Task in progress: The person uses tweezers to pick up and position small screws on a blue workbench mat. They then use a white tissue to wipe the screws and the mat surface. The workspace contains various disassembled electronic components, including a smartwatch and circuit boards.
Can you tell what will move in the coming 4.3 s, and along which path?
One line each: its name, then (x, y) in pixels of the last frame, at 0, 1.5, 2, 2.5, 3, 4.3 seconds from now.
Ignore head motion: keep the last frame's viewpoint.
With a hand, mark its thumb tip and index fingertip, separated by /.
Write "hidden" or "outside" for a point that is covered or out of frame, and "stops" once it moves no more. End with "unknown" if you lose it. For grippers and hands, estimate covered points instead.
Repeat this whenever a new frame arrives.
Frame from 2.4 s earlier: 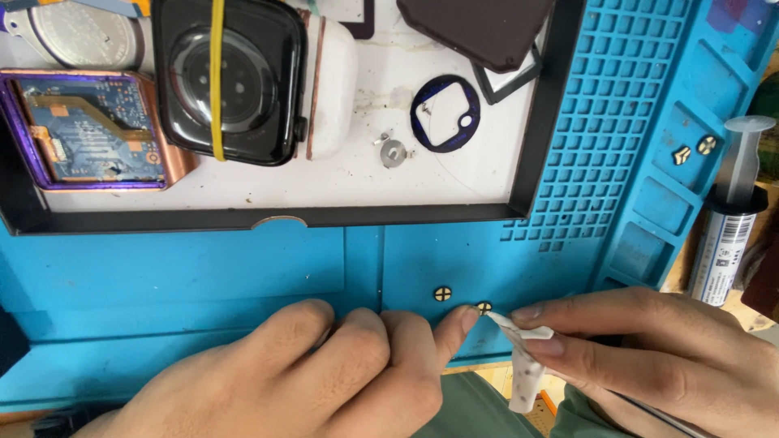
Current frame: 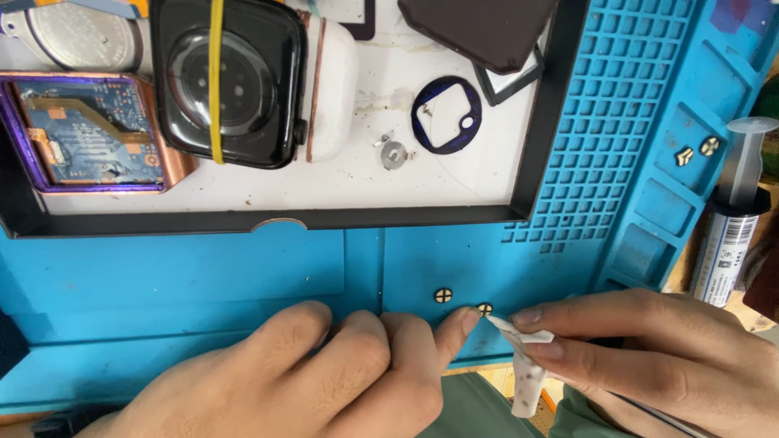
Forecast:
white tissue: (526, 363) (587, 395) outside outside outside outside
metal tweezers: (655, 414) outside outside outside outside outside
small round black and gold screw: (484, 310) (505, 316) (505, 316) (539, 332) (598, 385) (593, 413)
left hand: (443, 335)/(468, 305) (448, 391)/(493, 333) (464, 389)/(507, 342) (476, 375)/(528, 357) (469, 397)/(537, 344) (515, 381)/(599, 400)
right hand: (564, 390)/(527, 350) (613, 418)/(585, 381) outside/(602, 427) outside/(589, 430) outside outside

